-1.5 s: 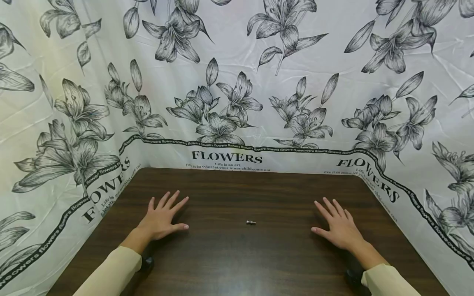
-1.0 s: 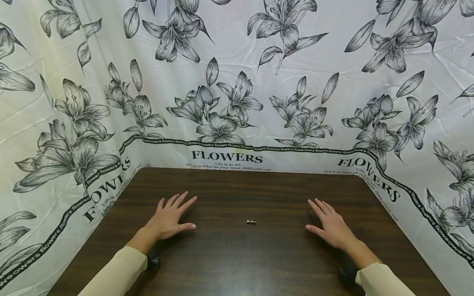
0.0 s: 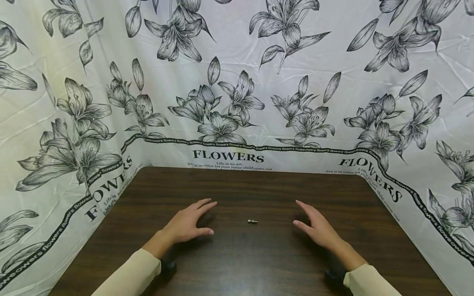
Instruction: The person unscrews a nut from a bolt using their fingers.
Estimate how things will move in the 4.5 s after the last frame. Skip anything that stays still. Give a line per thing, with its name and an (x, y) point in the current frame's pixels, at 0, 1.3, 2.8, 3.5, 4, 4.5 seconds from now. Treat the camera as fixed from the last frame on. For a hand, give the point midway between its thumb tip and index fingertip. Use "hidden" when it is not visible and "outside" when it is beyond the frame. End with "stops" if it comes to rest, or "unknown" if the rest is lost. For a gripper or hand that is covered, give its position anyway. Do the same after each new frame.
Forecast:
small metal bolt: (252, 221) (252, 221) (252, 221) (252, 220) (255, 216) (254, 207)
small metal nut: (254, 222) (254, 222) (254, 221) (253, 220) (256, 216) (255, 207)
left hand: (209, 218) (235, 219) (246, 220) (246, 221) (248, 216) (248, 207)
right hand: (291, 212) (269, 213) (251, 221) (251, 222) (252, 217) (253, 209)

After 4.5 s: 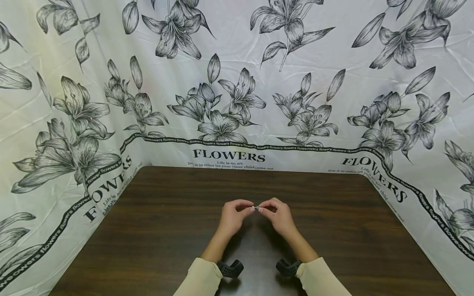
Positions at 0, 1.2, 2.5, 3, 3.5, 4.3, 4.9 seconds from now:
small metal bolt: (256, 208) (256, 198) (254, 202) stops
small metal nut: (256, 208) (257, 198) (256, 202) stops
right hand: (254, 210) (256, 200) (252, 205) stops

